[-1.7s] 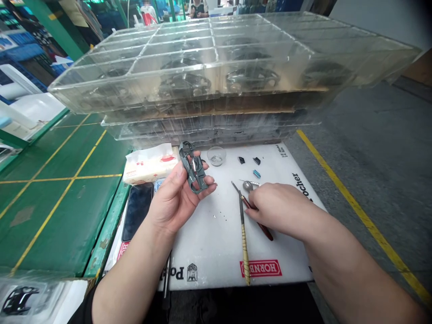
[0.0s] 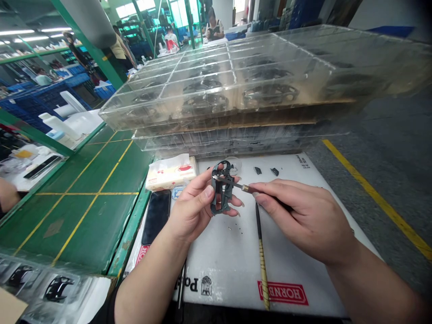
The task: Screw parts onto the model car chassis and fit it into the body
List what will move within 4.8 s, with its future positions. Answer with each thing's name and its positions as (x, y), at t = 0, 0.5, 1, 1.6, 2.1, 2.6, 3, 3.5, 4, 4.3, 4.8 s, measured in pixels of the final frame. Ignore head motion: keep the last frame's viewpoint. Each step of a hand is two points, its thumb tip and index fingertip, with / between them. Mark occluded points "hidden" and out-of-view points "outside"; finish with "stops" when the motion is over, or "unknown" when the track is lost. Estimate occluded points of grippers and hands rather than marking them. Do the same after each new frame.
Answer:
left hand: (216, 187)/(223, 167) (219, 194)/(221, 171) (221, 195)/(223, 173) (221, 195)/(223, 174) (220, 195)/(223, 174) (221, 196)/(223, 173) (221, 196)/(223, 174) (221, 196)/(223, 175) stops

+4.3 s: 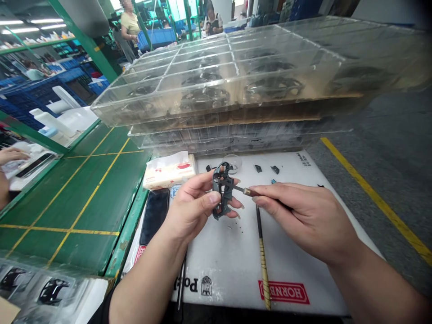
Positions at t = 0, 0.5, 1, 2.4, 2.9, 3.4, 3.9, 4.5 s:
dark grey model car body: (222, 191) (224, 191) (223, 191) (242, 209) (243, 211) (241, 209) (235, 206) (240, 209)
small file with red-brown handle: (267, 199) (269, 198) (268, 198) (287, 233) stops
left hand: (223, 195)/(225, 174) (224, 194)/(227, 175) (224, 194)/(227, 174) (250, 209)/(245, 183) (250, 213)/(246, 186) (245, 206)/(242, 185) (238, 200)/(241, 184) (250, 212)/(243, 182)
right hand: (259, 197)/(247, 194) (260, 196)/(247, 192) (258, 196)/(246, 195) (247, 190)/(252, 203) (246, 190)/(263, 208) (250, 189)/(254, 202) (238, 206)/(242, 197) (245, 192)/(246, 193)

